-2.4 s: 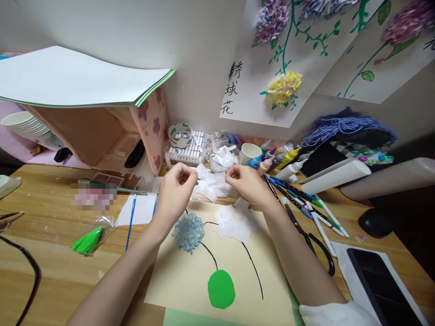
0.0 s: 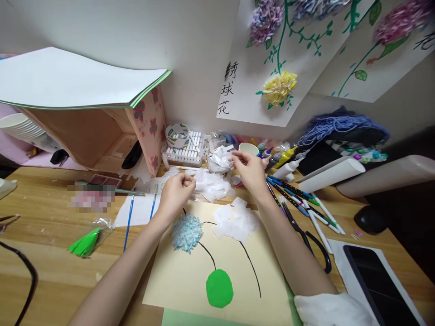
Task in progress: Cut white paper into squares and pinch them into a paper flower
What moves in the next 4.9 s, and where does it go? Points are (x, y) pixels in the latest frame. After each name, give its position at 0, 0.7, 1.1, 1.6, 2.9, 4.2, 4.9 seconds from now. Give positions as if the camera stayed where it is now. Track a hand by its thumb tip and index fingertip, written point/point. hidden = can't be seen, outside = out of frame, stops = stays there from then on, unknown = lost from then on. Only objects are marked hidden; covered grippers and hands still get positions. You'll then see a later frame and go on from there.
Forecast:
layered white tissue paper squares: hidden (221, 217) (223, 204) (221, 192) (219, 193) (224, 196) (222, 196)
left hand: (195, 182)/(195, 183) (197, 179)/(197, 179) (209, 190)/(205, 200) (223, 192)/(220, 196) (217, 191)/(218, 195) (220, 194)/(222, 197) (219, 192)/(218, 195)
right hand: (232, 157)/(229, 153) (232, 214)/(228, 218) (232, 206)/(229, 209) (223, 193)/(224, 195) (222, 193)/(220, 192) (225, 196)/(224, 194) (227, 197)/(228, 197)

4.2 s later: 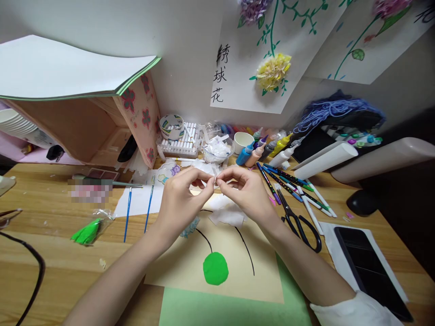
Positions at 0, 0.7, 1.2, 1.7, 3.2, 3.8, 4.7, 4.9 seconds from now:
layered white tissue paper squares: (215, 183) (214, 183) (218, 174) (220, 176) (216, 174) (213, 178) (211, 174) (216, 177)
right hand: (217, 182)/(217, 181) (218, 183)/(219, 184) (225, 175)/(226, 175) (222, 178)/(224, 177) (222, 167)/(226, 170) (215, 175)/(215, 180) (214, 180)/(216, 179) (223, 172)/(223, 176)

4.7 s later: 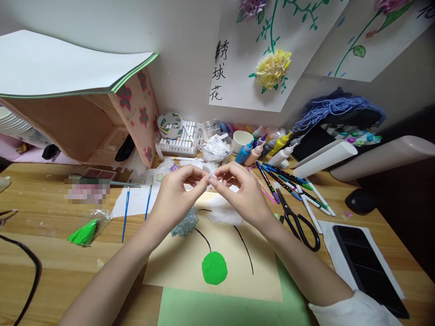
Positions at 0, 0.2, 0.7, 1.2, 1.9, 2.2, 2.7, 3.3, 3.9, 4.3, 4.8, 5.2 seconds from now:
layered white tissue paper squares: (210, 174) (215, 177) (215, 174) (225, 164) (213, 176) (215, 178) (214, 183) (214, 182) (214, 182) (213, 178) stops
left hand: (211, 177)/(210, 181) (210, 177)/(208, 182) (208, 177)/(206, 182) (202, 174)/(198, 178) (213, 177)/(207, 172) (212, 180)/(208, 182) (214, 185)/(210, 189) (211, 183)/(210, 188) (215, 182)/(212, 186) (206, 177)/(205, 182) (209, 177)/(208, 182) (205, 175)/(203, 180)
right hand: (212, 179)/(215, 179) (222, 172)/(222, 175) (224, 167)/(226, 174) (233, 161)/(235, 168) (219, 172)/(220, 177) (220, 171)/(220, 176) (217, 179)/(218, 184) (218, 185)/(218, 188) (215, 181)/(216, 184) (220, 180)/(220, 181) (209, 183)/(215, 190) (216, 178)/(221, 187)

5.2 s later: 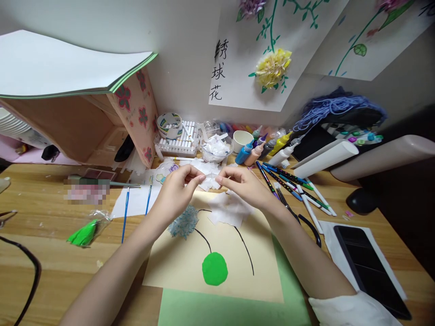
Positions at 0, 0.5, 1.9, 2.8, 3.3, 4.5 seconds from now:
left hand: (205, 175)/(203, 180) (190, 172)/(191, 173) (247, 223)/(253, 233) (223, 205)/(225, 204) (220, 203)/(223, 203) (231, 202)/(227, 208)
right hand: (216, 178)/(221, 188) (218, 176)/(222, 184) (235, 200)/(235, 199) (240, 196)/(239, 193) (241, 192)/(240, 194) (246, 204)/(243, 196)

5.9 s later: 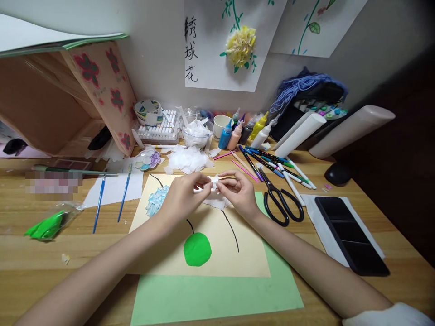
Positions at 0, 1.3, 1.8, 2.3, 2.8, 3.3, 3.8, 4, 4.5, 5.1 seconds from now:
small stack of white paper squares: (214, 185) (219, 183) (193, 153) (187, 128) (187, 131) (186, 131) (185, 132) (188, 132) stops
left hand: (210, 185)/(212, 184) (190, 160)/(188, 166) (189, 149)/(189, 151) (185, 129)/(186, 131) (182, 132)/(184, 133) (182, 131)/(182, 129) (183, 134)/(183, 135) (184, 132)/(184, 133) (185, 133)/(186, 135) (184, 134)/(185, 137)
right hand: (217, 184)/(220, 177) (225, 181)/(222, 182) (195, 148)/(199, 154) (189, 130)/(185, 125) (188, 131)/(189, 131) (189, 131)/(189, 134) (187, 131)/(188, 136) (190, 132)/(191, 135) (190, 132)/(191, 135) (190, 138)/(189, 134)

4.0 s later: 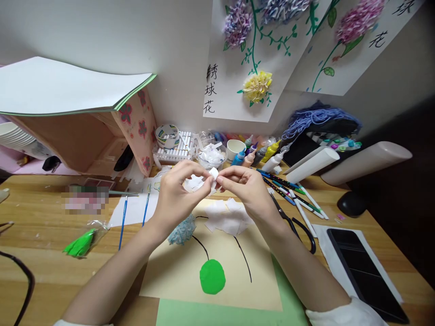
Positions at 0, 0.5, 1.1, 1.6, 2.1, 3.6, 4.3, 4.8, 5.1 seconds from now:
left hand: (211, 178)/(211, 179) (211, 179)/(213, 181) (210, 180)/(212, 183) (205, 179)/(208, 181) (201, 176)/(202, 179) (213, 182)/(218, 182) (212, 186)/(216, 186) (212, 187)/(215, 187) (209, 183)/(210, 184)
right hand: (216, 178)/(215, 177) (216, 178)/(215, 177) (216, 186)/(214, 178) (220, 180)/(220, 175) (230, 176)/(228, 171) (218, 180)/(223, 175) (217, 184)/(222, 178) stops

